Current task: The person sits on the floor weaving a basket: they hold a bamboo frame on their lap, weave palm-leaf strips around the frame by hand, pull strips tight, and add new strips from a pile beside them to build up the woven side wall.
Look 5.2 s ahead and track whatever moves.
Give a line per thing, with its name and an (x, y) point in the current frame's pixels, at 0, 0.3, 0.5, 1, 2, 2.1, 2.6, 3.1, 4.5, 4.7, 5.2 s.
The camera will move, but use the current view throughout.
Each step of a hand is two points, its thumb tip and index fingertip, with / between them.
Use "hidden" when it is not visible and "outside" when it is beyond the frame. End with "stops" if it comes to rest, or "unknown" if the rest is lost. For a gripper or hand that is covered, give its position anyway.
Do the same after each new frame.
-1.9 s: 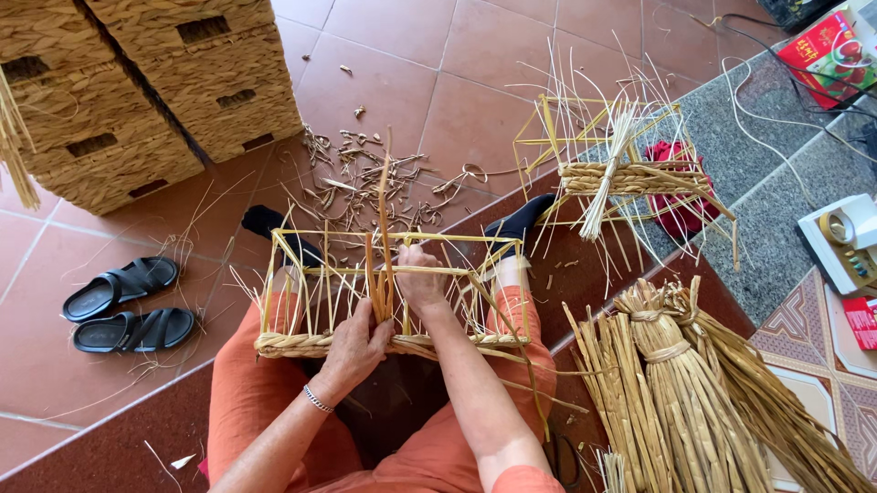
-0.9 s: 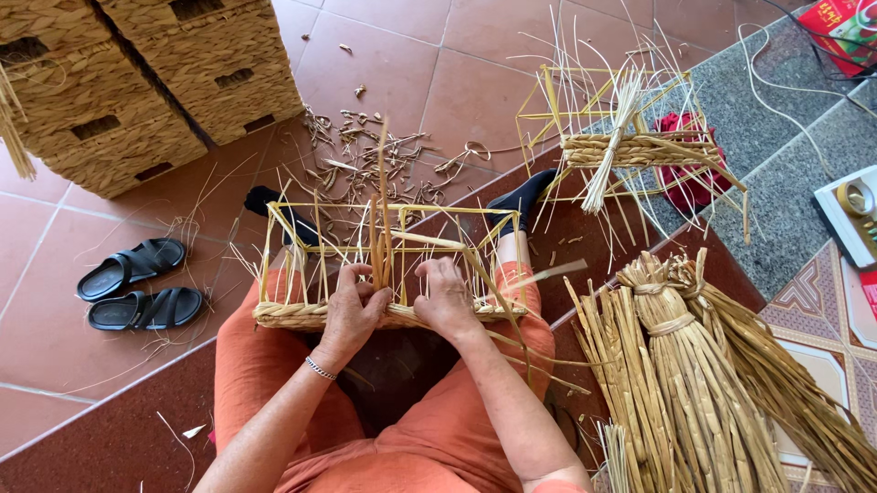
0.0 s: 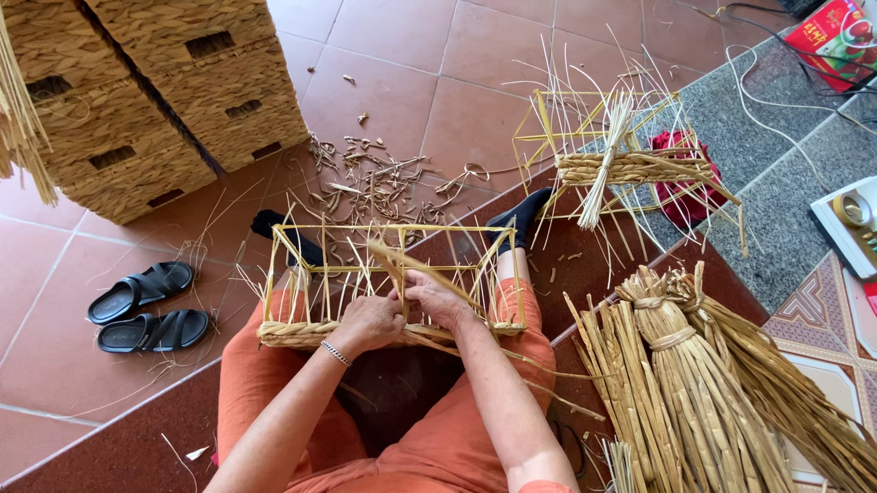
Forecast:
bunch of tan palm-leaf weaving strips: (404, 271) (428, 317) (434, 326) (416, 321) (472, 363) (475, 363) (482, 360) (480, 359) (469, 324) (472, 329) (484, 329)
left hand: (400, 314)/(398, 319) (389, 348)/(390, 312) (385, 333)/(395, 315) (391, 335)/(397, 324) (403, 332)/(401, 325) (408, 324)/(403, 322) (421, 324)/(408, 317) (403, 321)/(413, 312) (421, 332)/(419, 322) (418, 322)/(412, 316) (416, 343)/(406, 334)
right hand: (398, 295)/(384, 281) (426, 288)/(416, 270) (427, 289)/(422, 276) (428, 351)/(424, 337) (579, 384)/(568, 392) (589, 376)/(578, 376) (545, 407)/(540, 387) (440, 354)/(434, 350) (446, 322)/(445, 291) (529, 318)/(548, 302) (426, 319)/(430, 317)

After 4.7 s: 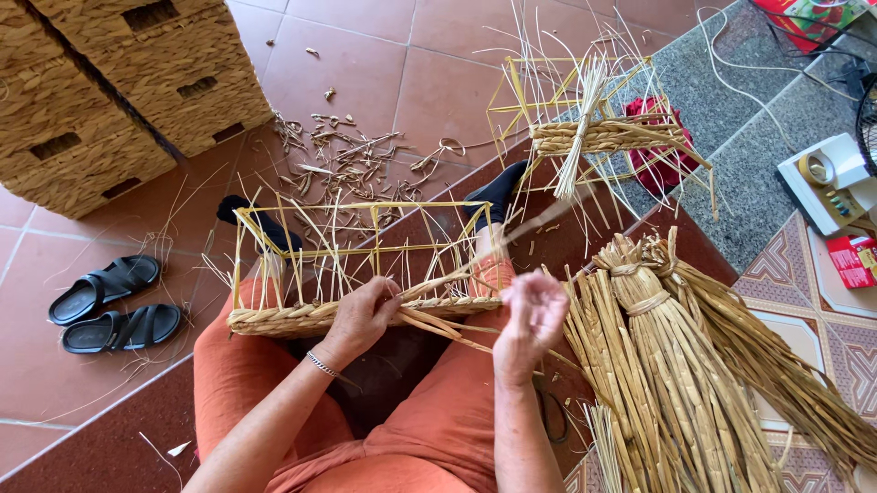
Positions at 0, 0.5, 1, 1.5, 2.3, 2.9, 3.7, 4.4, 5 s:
partly woven rectangular basket frame: (366, 270) (367, 270) (365, 271) (348, 278) (346, 274) (360, 267) stops
bunch of tan palm-leaf weaving strips: (452, 304) (464, 304) (473, 345) (447, 367) (431, 363) (444, 332) (463, 338) (469, 343) (406, 241)
single dried palm-leaf strip: hidden hidden hidden hidden (571, 362) (470, 322) (483, 330) hidden hidden
left hand: (398, 301)/(392, 295) (397, 322)/(386, 313) (402, 292)/(398, 287) (385, 300)/(379, 293) (374, 309)/(373, 301) (374, 325)/(379, 319) (388, 288)/(389, 281) (387, 310)/(404, 300) (396, 291)/(390, 279)
right hand: (507, 290)/(525, 273) (406, 298)/(410, 295) (429, 324)/(430, 330) (512, 387)/(517, 403) (544, 275)/(547, 278) (422, 318)/(428, 316) (420, 313)/(424, 306) (421, 331)/(417, 320) (415, 283)/(423, 259)

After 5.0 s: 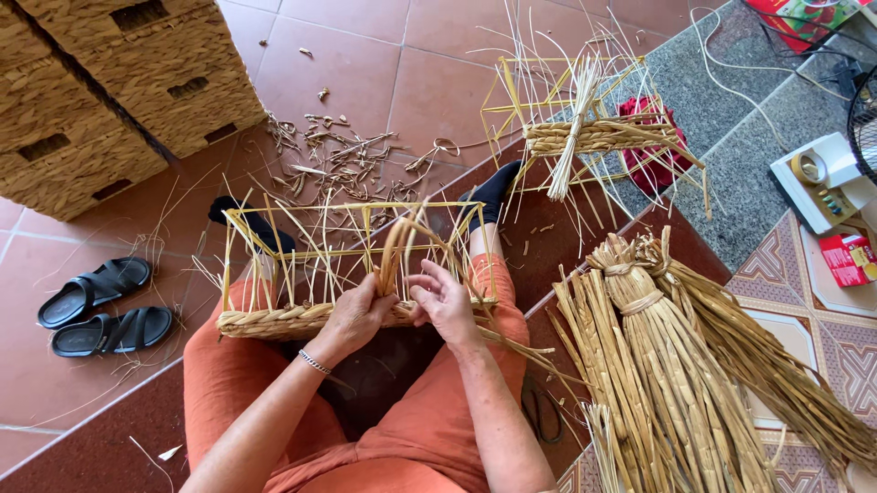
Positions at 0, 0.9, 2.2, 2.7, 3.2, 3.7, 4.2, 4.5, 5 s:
bunch of tan palm-leaf weaving strips: (404, 246) (448, 280) (465, 345) (473, 352) (479, 366) (480, 370) (508, 367) (512, 339) (473, 314)
left hand: (395, 297)/(388, 285) (406, 311)/(402, 304) (412, 300)/(403, 288) (411, 298)/(409, 295) (430, 306)/(430, 297) (427, 304)/(426, 299) (422, 305)/(435, 296) (426, 311)/(428, 301) (427, 303)/(422, 296)
right hand: (414, 289)/(422, 264) (413, 305)/(415, 288) (505, 383)/(504, 368) (511, 416)/(501, 419) (437, 334)/(429, 331) (435, 344)/(429, 340) (435, 318)/(435, 317) (428, 301)/(434, 289) (431, 320)/(434, 300)

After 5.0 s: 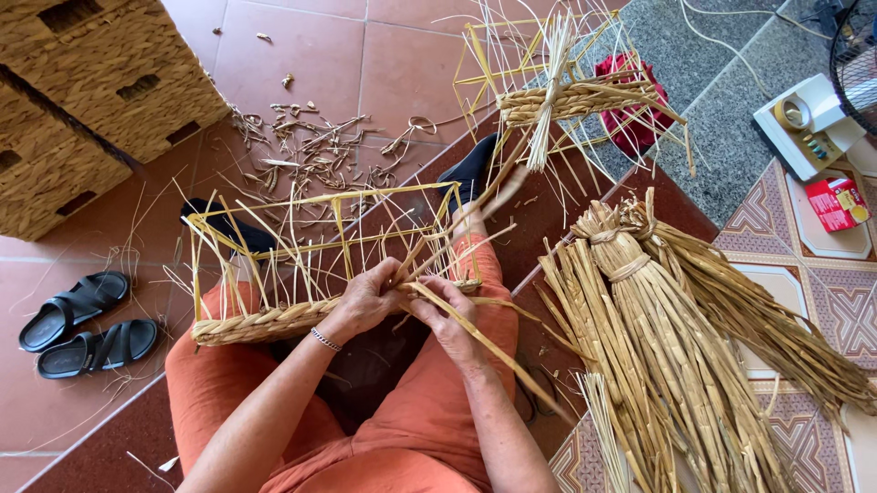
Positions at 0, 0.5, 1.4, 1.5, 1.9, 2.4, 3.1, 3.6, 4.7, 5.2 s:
bunch of tan palm-leaf weaving strips: (459, 294) (475, 278) (486, 261) (498, 252) (478, 282) (474, 287) (477, 329) stops
left hand: (411, 288)/(405, 281) (415, 289)/(410, 279) (420, 306)/(408, 298) (430, 313)/(408, 299) (406, 281)/(404, 271) (402, 304)/(402, 297) (409, 278)/(408, 226) (414, 286)/(412, 229) (422, 285)/(420, 280) (401, 313)/(426, 273)
right hand: (417, 304)/(419, 284) (440, 301)/(440, 277) (457, 250)/(453, 241) (470, 249)/(465, 242) (492, 268)/(485, 266) (414, 292)/(423, 276) (433, 300)/(430, 292) (430, 292)/(429, 278) (425, 324)/(414, 321) (430, 321)/(420, 315)

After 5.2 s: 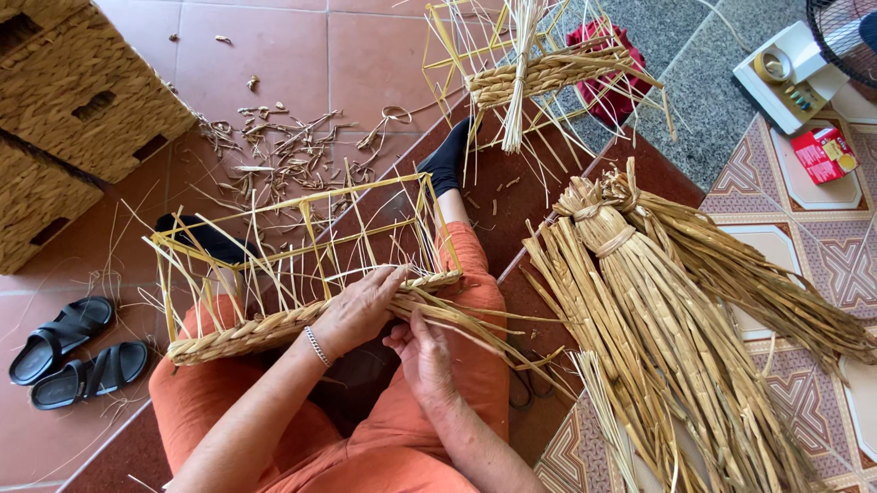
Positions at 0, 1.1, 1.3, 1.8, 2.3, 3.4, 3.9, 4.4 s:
partly woven rectangular basket frame: (306, 270) (305, 269) (304, 269) (305, 270) (305, 272) (299, 276) (292, 286) (300, 272)
bunch of tan palm-leaf weaving strips: (463, 322) (453, 294) (441, 274) (462, 307) (472, 300) (452, 327) (450, 333) (453, 322)
single dried palm-leaf strip: hidden hidden hidden hidden hidden hidden (584, 379) (483, 291)
left hand: (386, 306)/(407, 264) (399, 292)/(394, 281) (398, 289)/(391, 276) (407, 292)/(408, 279) (407, 281)/(405, 277) (400, 270)/(397, 263) (385, 285)/(379, 271) (392, 299)/(387, 296)
right hand: (418, 312)/(407, 307) (407, 275)/(405, 270) (429, 271)/(423, 267) (417, 299)/(426, 260) (519, 262)/(501, 250) (441, 312)/(450, 314) (523, 290)/(531, 284) (457, 277)/(459, 277)

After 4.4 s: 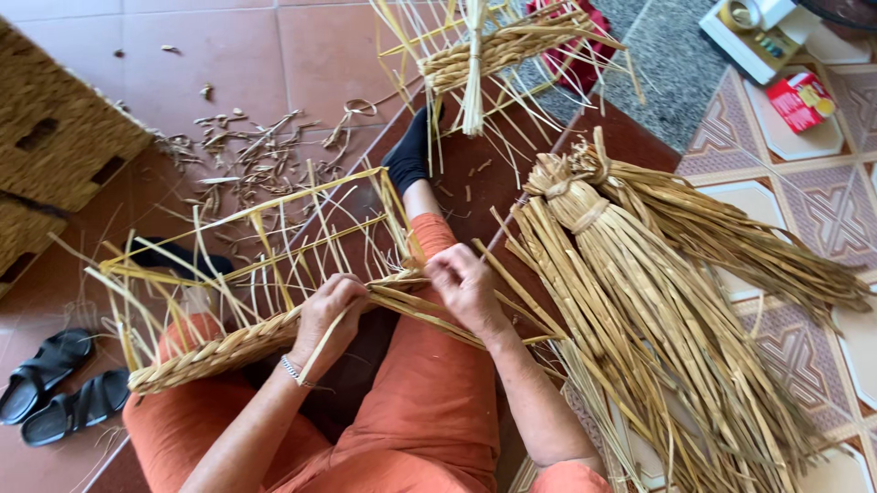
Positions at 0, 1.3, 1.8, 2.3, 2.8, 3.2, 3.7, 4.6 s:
bunch of tan palm-leaf weaving strips: (432, 312) (445, 297) (458, 324) (398, 231) (435, 249) (464, 274) (473, 294) (471, 293)
left hand: (367, 296)/(361, 294) (371, 270)/(372, 255) (379, 277)/(390, 267) (383, 259)/(372, 252) (392, 268)/(393, 258) (392, 272)/(388, 262) (393, 260)/(384, 240) (404, 258)/(410, 251)
right hand: (430, 266)/(432, 266) (414, 308)/(396, 308) (396, 276)/(400, 271) (394, 263)/(391, 244) (389, 279)/(389, 276) (415, 268)/(425, 258) (427, 275)/(434, 272) (427, 307)/(418, 299)

